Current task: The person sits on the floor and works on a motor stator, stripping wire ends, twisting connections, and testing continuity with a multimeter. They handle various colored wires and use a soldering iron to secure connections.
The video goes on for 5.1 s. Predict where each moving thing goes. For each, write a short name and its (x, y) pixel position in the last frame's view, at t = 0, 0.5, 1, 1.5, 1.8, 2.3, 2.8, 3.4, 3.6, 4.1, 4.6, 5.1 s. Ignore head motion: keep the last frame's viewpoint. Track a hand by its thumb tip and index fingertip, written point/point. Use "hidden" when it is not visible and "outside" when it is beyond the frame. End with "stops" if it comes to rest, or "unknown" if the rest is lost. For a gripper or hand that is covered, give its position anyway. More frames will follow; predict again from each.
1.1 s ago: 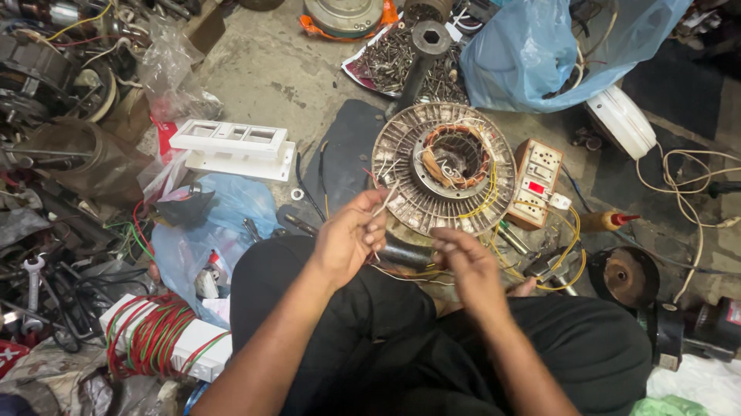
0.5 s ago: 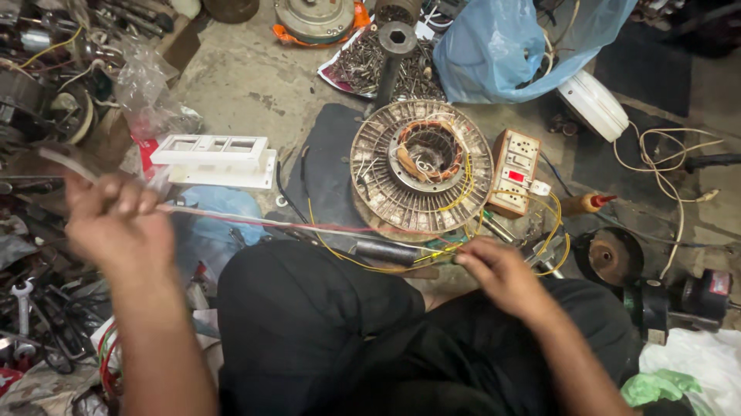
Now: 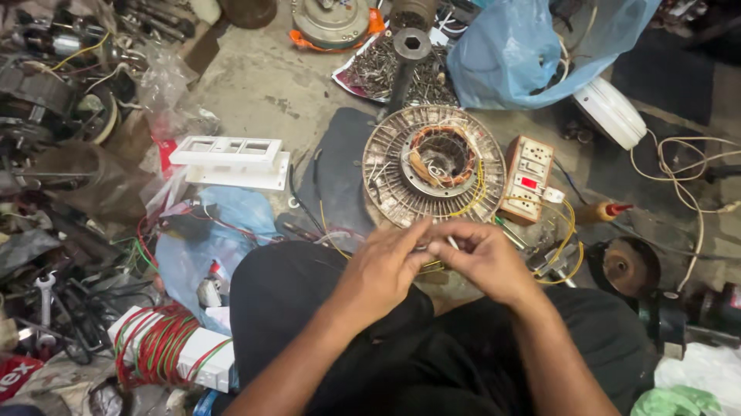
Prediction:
red and white wire pair: (330, 239) (425, 238) (384, 249) (369, 249) (317, 200) (342, 175) (439, 235) (410, 218) (405, 207) (403, 207) (405, 206) (391, 237)
left hand: (420, 259)/(420, 224) (417, 237)/(423, 234) (424, 240)/(424, 241) (410, 236)/(411, 236) (334, 180)/(337, 183) (364, 162)/(365, 157) (438, 248)/(437, 245) (403, 221)/(403, 225) (395, 217)/(401, 210) (392, 219)/(398, 210) (393, 218)/(400, 207) (381, 255)/(388, 247)
right hand: (434, 246)/(422, 236) (462, 232)/(456, 225) (436, 230)/(432, 229) (455, 202)/(446, 221) (434, 233)/(416, 220) (443, 262)/(443, 255) (452, 250)/(449, 240) (594, 304)/(600, 306) outside (541, 401)/(546, 384) outside (447, 322)/(439, 300)

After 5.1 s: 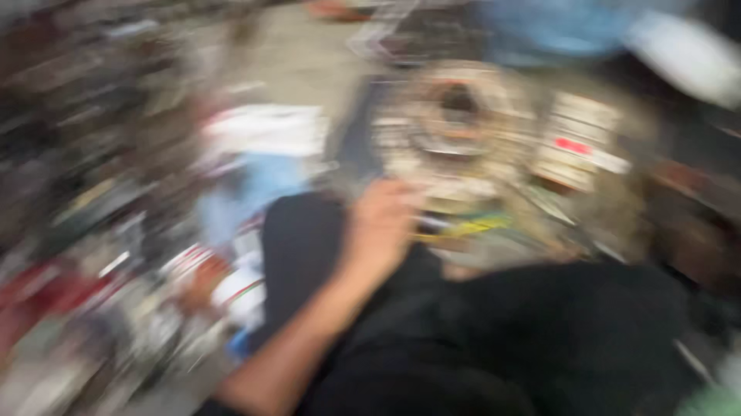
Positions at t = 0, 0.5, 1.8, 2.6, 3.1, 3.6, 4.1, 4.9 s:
red and white wire pair: (423, 189) (408, 220) (394, 173) (417, 100) (425, 122) (461, 163) (520, 177) (394, 160)
red-handled scissors: hidden hidden hidden hidden outside (524, 231) (562, 265) (463, 293)
left hand: (408, 206)/(416, 198) (431, 213)/(432, 210) (402, 172)/(408, 169) (405, 109)/(418, 111) (418, 119)/(429, 121) (491, 155)/(492, 163) (555, 180)/(553, 187) (413, 164)/(412, 158)
right hand: (498, 296)/(492, 272) (452, 272)/(447, 252) (477, 260)/(479, 242) (551, 298)/(564, 283) (559, 316)/(573, 303) (504, 258)/(505, 248) (530, 286)/(534, 285) (476, 332)/(489, 306)

